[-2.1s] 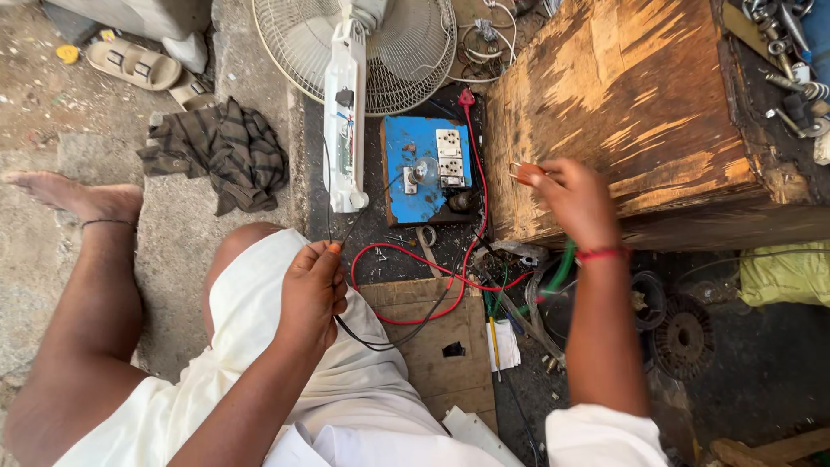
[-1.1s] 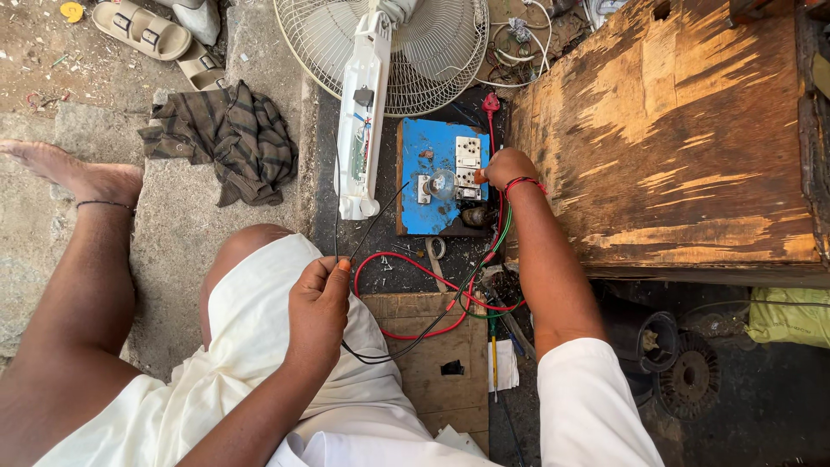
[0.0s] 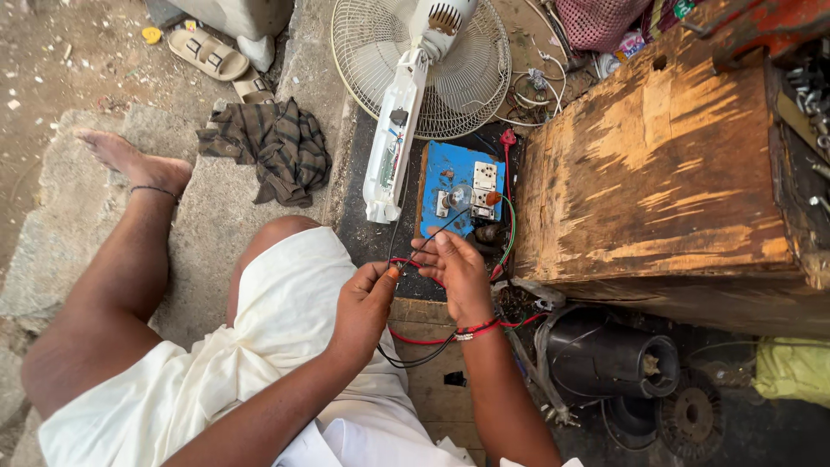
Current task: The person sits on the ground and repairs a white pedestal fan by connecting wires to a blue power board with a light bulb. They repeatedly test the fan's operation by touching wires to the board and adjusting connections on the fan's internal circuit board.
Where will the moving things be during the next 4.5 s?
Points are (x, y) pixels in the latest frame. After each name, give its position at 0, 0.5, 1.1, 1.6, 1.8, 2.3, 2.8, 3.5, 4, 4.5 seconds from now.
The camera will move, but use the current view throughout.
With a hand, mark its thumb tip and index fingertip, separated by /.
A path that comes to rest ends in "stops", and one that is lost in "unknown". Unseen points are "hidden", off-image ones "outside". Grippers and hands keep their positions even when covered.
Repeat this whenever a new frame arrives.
orange plug with green cord: (493, 198) (493, 198) (493, 198) (493, 198) (493, 198) (493, 198) (493, 198) (497, 198) (502, 193) (648, 280)
black test probe wires: (394, 266) (386, 266) (410, 276) (411, 277) (410, 287) (435, 300) (401, 292) (384, 286) (381, 286) (409, 286)
left hand: (393, 272)/(402, 278) (384, 275)/(388, 269) (400, 297)/(410, 274) (399, 298)/(408, 278) (411, 289)/(418, 289) (446, 303)/(444, 314) (409, 294)/(405, 305) (393, 286)/(393, 297) (390, 285)/(390, 297) (413, 284)/(420, 297)
right hand: (445, 237)/(430, 234) (463, 251)/(453, 237) (493, 257)/(491, 245) (494, 260)/(492, 248) (498, 257)/(495, 252) (463, 247)/(460, 247) (527, 200)/(530, 186) (495, 211)/(499, 195) (499, 202)/(505, 186) (628, 288)/(661, 266)

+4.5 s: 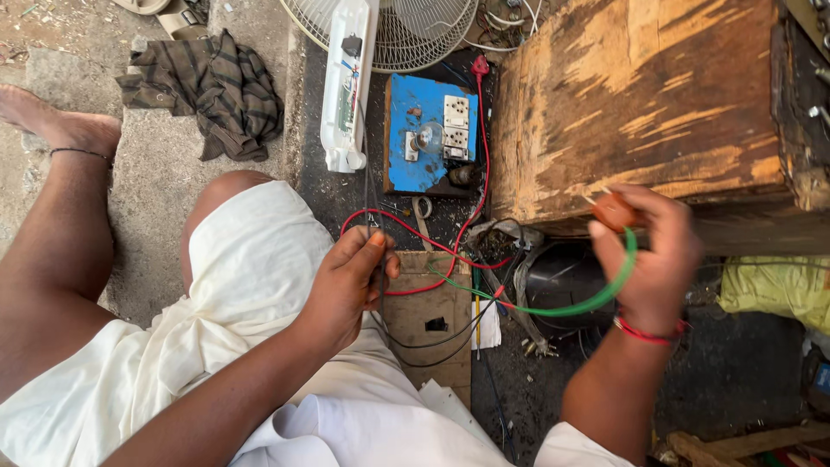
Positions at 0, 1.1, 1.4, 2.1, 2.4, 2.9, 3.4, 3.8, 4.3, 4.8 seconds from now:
orange plug with green cord: (615, 211) (765, 274) (790, 285) (506, 278) hidden hidden hidden hidden hidden hidden
black test probe wires: (375, 236) (446, 295) (426, 284) (416, 291) (411, 274) (381, 303) stops
white pedestal fan: (359, 36) (359, 36) (359, 36) (359, 36) (359, 36) (359, 36) outside outside outside outside
left hand: (378, 234)/(387, 247) (457, 306)/(455, 301) (440, 300)/(434, 297) (434, 303)/(425, 293) (417, 264)/(413, 247) (61, 347)/(61, 331) (92, 344)/(85, 339) (86, 316)/(78, 303) (312, 109)/(286, 86) (327, 102)/(336, 100)
right hand: (595, 220)/(628, 195) outside (772, 303)/(781, 295) (515, 273)/(512, 257) (459, 253)/(459, 244) (375, 143)/(390, 120) (343, 88)/(356, 74) (350, 103)/(359, 85) (349, 101)/(346, 83) (351, 106)/(351, 90)

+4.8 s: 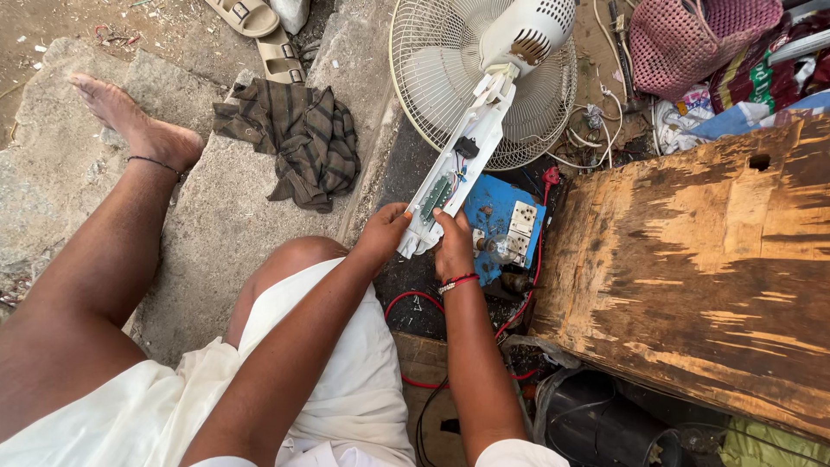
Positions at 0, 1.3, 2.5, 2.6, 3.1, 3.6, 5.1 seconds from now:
white pedestal fan: (488, 101) (487, 107) (489, 116) stops
right hand: (437, 204)/(439, 185) (475, 196)/(474, 206) (417, 249)/(420, 242) (417, 248)/(417, 243) (458, 236)/(455, 242) (466, 237)/(462, 243) (445, 257)/(459, 252)

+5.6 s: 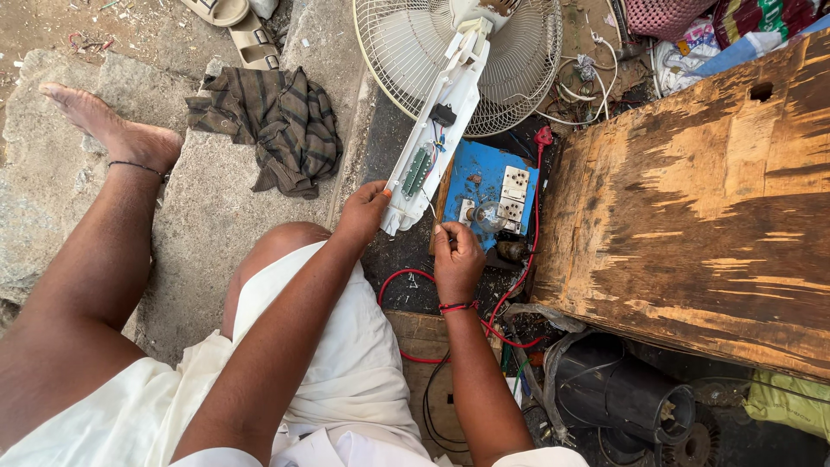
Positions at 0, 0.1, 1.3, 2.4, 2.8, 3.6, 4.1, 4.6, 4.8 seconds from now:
orange plug with green cord: hidden hidden hidden (535, 366) (535, 366) (482, 358) (471, 343) (457, 332) (461, 336)
black test probe wires: (429, 383) (429, 383) (429, 383) (429, 383) (429, 383) (436, 368) (446, 364) (444, 351) (444, 350)
white pedestal fan: (460, 75) (460, 73) (453, 73) (451, 227) stops
left hand: (396, 181)/(401, 176) (396, 180)/(400, 175) (397, 178)/(384, 169) (410, 292)/(411, 279) (413, 295)/(415, 282) (444, 327)/(442, 319) (454, 332)/(447, 324) (459, 347)/(457, 353) (457, 342)/(456, 347)
right hand: (439, 227)/(442, 227) (439, 224)/(442, 225) (446, 235)/(450, 230) (571, 398)/(569, 390) (512, 375)/(528, 377) (425, 354)/(430, 371) (430, 346)/(433, 364) (424, 361)/(416, 370) (426, 369)/(422, 376)

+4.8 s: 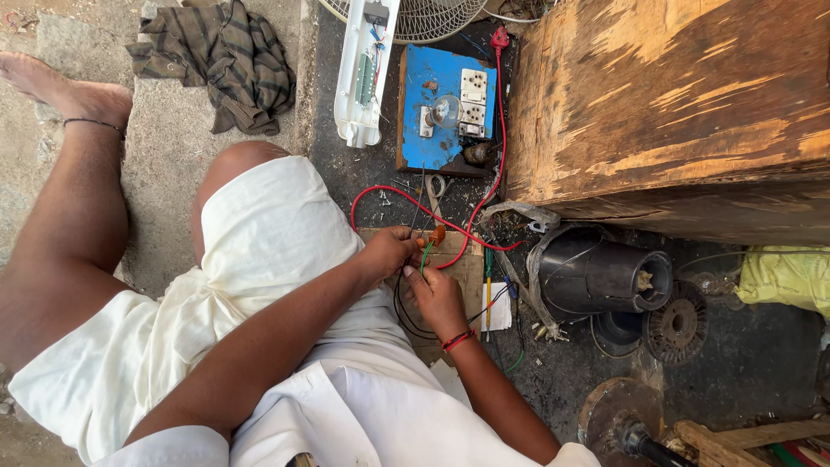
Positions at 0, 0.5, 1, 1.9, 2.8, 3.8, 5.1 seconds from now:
orange plug with green cord: (437, 235) (441, 235) (487, 197) (497, 110) (483, 110) stops
black test probe wires: (415, 237) (418, 240) (405, 202) (368, 174) (369, 174) (375, 170) (379, 181)
left hand: (432, 237)/(432, 242) (431, 243)/(436, 241) (412, 202)/(421, 200) (372, 171)/(386, 174) (376, 171)/(389, 175) (378, 168)/(388, 177) (379, 180)/(387, 188)
right hand: (407, 270)/(406, 280) (448, 237)/(444, 242) (493, 207)/(489, 196) (496, 107)/(498, 117) (485, 104)/(486, 114) (396, 157)/(389, 161) (435, 174)/(429, 169)

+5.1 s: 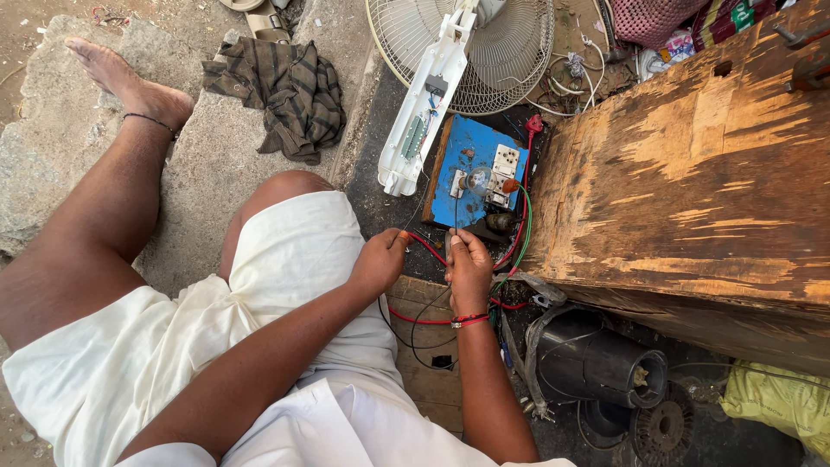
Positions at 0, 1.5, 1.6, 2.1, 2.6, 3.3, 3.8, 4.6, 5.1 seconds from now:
right hand: (456, 236)/(450, 230) (456, 238)/(450, 232) (457, 238)/(452, 231) (453, 229)/(450, 225) (464, 171)/(464, 165) (460, 164)/(459, 162) (458, 169)/(459, 167) stops

